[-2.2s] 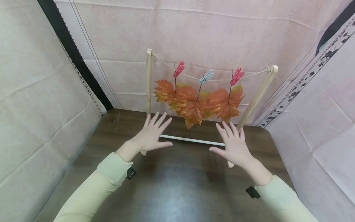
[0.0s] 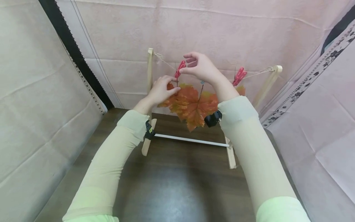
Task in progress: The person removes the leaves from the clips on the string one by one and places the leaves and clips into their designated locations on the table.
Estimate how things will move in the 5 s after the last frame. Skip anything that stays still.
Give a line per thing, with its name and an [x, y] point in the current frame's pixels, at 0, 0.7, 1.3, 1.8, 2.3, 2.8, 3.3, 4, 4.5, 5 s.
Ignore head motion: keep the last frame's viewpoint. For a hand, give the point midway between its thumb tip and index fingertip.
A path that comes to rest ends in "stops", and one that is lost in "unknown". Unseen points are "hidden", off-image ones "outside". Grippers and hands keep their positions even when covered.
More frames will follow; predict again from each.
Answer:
orange maple leaf: [175, 101] [174, 104] [172, 105] [171, 107] [169, 108] [162, 112] [154, 114] [141, 127] [142, 132] [137, 145]
red clothespin: [180, 70] [180, 71] [180, 71] [182, 69] [186, 64] [187, 63] [190, 63] [200, 69] [209, 87] [222, 110]
left hand: [178, 85] [176, 90] [176, 90] [175, 91] [173, 92] [165, 95] [156, 97] [145, 111] [145, 118] [143, 131]
right hand: [180, 63] [180, 65] [180, 64] [184, 62] [189, 57] [190, 56] [194, 57] [204, 63] [214, 84] [225, 109]

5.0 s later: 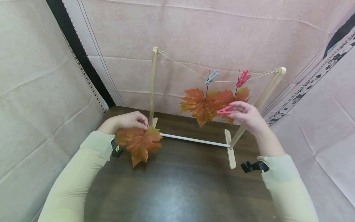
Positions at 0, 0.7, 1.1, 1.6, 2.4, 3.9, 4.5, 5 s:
orange maple leaf: [140, 143] [139, 160] [138, 167] [137, 171] [140, 173] [146, 170] stops
red clothespin: [225, 110] [237, 147] [235, 161] [234, 170] [232, 173] stops
left hand: [145, 129] [144, 148] [144, 156] [146, 159] [149, 161] [176, 108] [185, 95] [197, 91]
right hand: [228, 110] [239, 147] [235, 161] [235, 170] [235, 175] [243, 109] [240, 81] [225, 70]

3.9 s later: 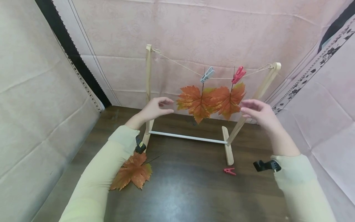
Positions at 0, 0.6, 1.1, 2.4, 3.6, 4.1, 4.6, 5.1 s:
orange maple leaf: [199, 103] [199, 103] [199, 103] [199, 110] [196, 114] [195, 115] [191, 116] [180, 118]
light blue clothespin: [207, 75] [207, 75] [207, 75] [206, 77] [208, 74] [215, 67] [219, 65] [223, 74]
left hand: [172, 106] [181, 93] [193, 89] [202, 95] [200, 99] [200, 101] [195, 101] [186, 104]
right hand: [239, 106] [235, 78] [220, 67] [208, 70] [212, 67] [219, 61] [224, 59] [226, 68]

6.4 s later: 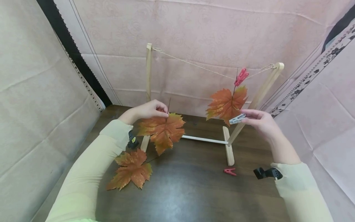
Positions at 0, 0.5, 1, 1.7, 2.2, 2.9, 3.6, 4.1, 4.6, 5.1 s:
orange maple leaf: [164, 131] [150, 140] [136, 149] [132, 161] [131, 166] [134, 170] stops
light blue clothespin: [237, 119] [239, 131] [241, 147] [240, 162] [238, 173] [236, 180] stops
left hand: [166, 117] [156, 126] [144, 136] [139, 148] [142, 152] [145, 156] [149, 151] [162, 135] [175, 120] [188, 108]
right hand: [240, 116] [241, 130] [243, 146] [240, 161] [241, 173] [239, 181] [240, 179] [248, 159] [258, 137] [261, 111]

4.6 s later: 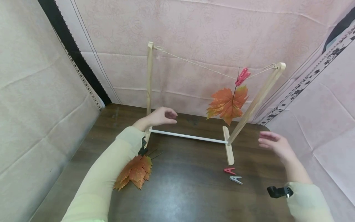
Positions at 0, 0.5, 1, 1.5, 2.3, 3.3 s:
left hand: [175, 119] [189, 108] [206, 98] [220, 91] [237, 93] [235, 96]
right hand: [259, 137] [262, 111] [262, 82] [254, 68] [243, 71] [244, 74]

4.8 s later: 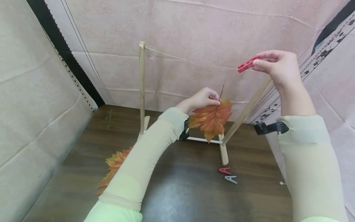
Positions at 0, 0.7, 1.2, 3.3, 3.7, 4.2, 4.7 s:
orange maple leaf: [212, 119] [196, 126] [184, 131] [130, 164] [123, 173] stops
red clothespin: [247, 65] [254, 81] [254, 99] hidden [245, 163] [243, 170] [242, 173]
left hand: [218, 104] [203, 113] [191, 120] [137, 147] [130, 150] [127, 154] [129, 156]
right hand: [252, 59] [259, 77] [257, 94] unknown

